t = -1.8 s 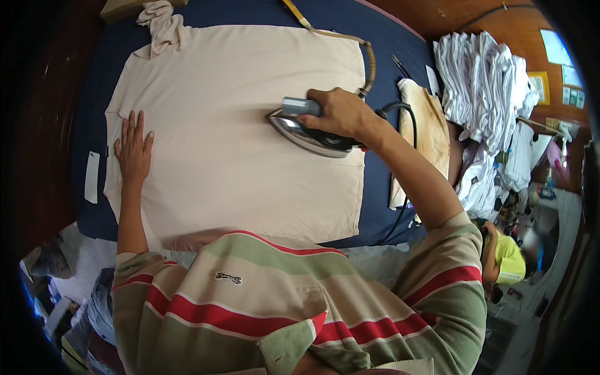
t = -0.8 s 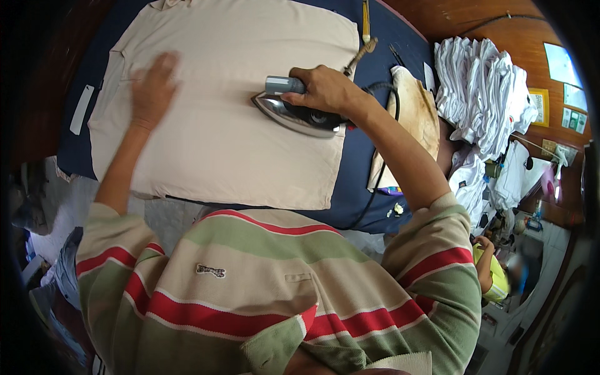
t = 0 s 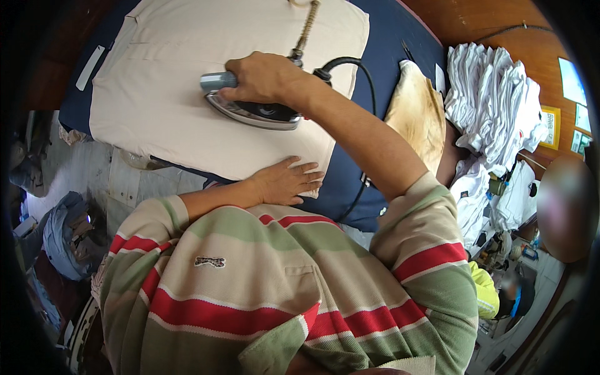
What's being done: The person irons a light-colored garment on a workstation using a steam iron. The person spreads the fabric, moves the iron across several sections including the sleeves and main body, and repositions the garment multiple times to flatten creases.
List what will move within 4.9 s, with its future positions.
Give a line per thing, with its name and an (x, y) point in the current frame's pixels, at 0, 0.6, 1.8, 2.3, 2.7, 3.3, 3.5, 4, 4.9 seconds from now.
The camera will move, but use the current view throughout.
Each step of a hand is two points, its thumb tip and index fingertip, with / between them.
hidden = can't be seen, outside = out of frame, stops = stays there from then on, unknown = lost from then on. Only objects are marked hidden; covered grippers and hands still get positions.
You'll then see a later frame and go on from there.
steam iron: (253, 104) (313, 118) (354, 159) (354, 137) (344, 111) (360, 110) (364, 116) (421, 142) (431, 131)
cream long-sleeved shirt: (220, 70) (220, 70) (220, 70) (220, 70) (220, 70) (220, 70) (220, 70) (220, 70) (235, 73)
left hand: (301, 201)/(319, 182) (306, 201)/(323, 182) (241, 148)/(244, 135) (258, 95)/(267, 78) (298, 79)/(307, 60) (294, 81)/(304, 59) (297, 81)/(305, 59) (291, 68)/(303, 48) outside
right hand: (227, 94)/(244, 77) (303, 97)/(319, 83) (366, 133)/(374, 130) (364, 118)/(374, 115) (350, 92)/(365, 90) (369, 91)/(381, 93) (379, 97)/(386, 98) (439, 125)/(444, 126) (369, 33)/(371, 34)

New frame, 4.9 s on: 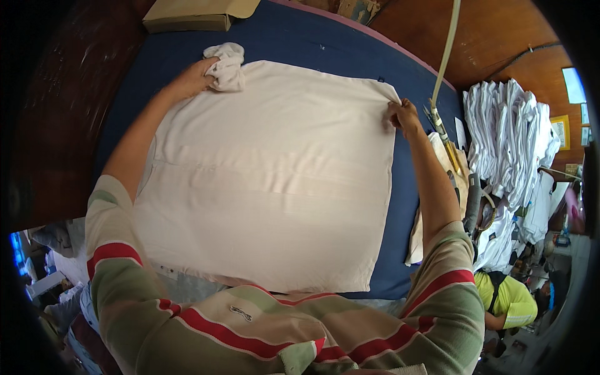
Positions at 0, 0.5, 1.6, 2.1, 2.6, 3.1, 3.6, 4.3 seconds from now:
steam iron: (469, 202) (469, 202) (469, 202) (450, 208) (452, 200) (437, 200) (285, 197) (177, 187)
cream long-sleeved shirt: (267, 173) (290, 139) (273, 145) (274, 138) (273, 128) (276, 134) (267, 134) (259, 158)
left hand: (213, 77)/(222, 61) (244, 11)/outside (147, 154)/(142, 158) (151, 147)/(144, 147) (154, 133)/(147, 131) (154, 134)/(143, 129) (181, 126)/(174, 114) (158, 187)/(156, 189)
right hand: (388, 104)/(389, 103) (405, 80)/(420, 71) (375, 183)/(384, 166) (446, 179)/(465, 164) (462, 173)/(464, 175) (441, 183)/(453, 159) (287, 166)/(291, 142) (171, 164)/(172, 139)

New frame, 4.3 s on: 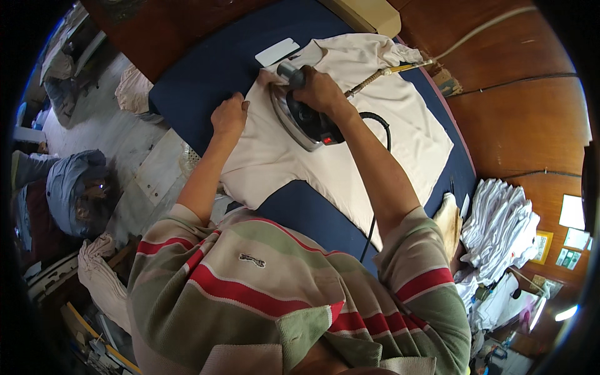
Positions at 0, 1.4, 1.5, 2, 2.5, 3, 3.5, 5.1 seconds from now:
steam iron: (303, 112) (351, 161) (371, 172) (398, 210) (367, 200) (345, 198) (365, 194) (410, 230)
cream long-sleeved shirt: (328, 141) (338, 132) (338, 132) (338, 132) (338, 132) (334, 128) (343, 134) (342, 143)
left hand: (247, 105)/(241, 105) (294, 166)/(295, 159) (319, 158)/(321, 151) (355, 155)/(364, 138) (346, 151)/(358, 134) (287, 167)/(290, 163) (289, 165)/(292, 161) (292, 175)/(296, 171)
right hand: (294, 95)/(302, 80) (352, 145)/(359, 125) (373, 159)/(379, 141) (406, 201)/(411, 186) (372, 196)/(372, 174) (352, 197)/(348, 175) (367, 192)/(367, 172) (422, 220)/(428, 213)

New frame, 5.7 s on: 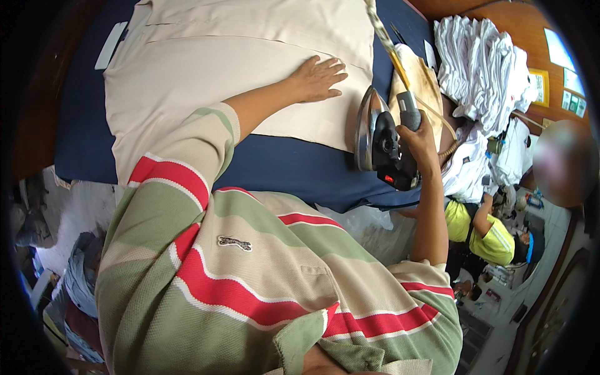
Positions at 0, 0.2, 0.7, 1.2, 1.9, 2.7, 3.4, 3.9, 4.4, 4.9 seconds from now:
steam iron: (386, 140) (391, 155) (368, 123) (367, 129) (299, 89) (334, 106) (270, 110) (334, 117) (339, 119) (253, 100)
cream long-sleeved shirt: (244, 56) (244, 56) (244, 56) (244, 56) (244, 56) (244, 56) (244, 56) (227, 54) (218, 58) (218, 58)
left hand: (338, 91)/(344, 73) (338, 89)/(347, 68) (295, 114)/(302, 88) (254, 122)/(256, 95) (238, 111)/(235, 83) (265, 68)/(270, 49) (213, 67)/(218, 49) (294, 71)/(299, 65) (302, 70)/(314, 54) (196, 134)/(194, 121)
right hand: (398, 127)/(406, 114) (405, 146)/(414, 133) (379, 106)/(386, 93) (379, 110)/(388, 102) (295, 73)/(297, 47) (337, 92)/(335, 66) (272, 103)/(258, 74) (346, 110)/(334, 80) (349, 113)/(342, 84) (253, 92)/(239, 70)

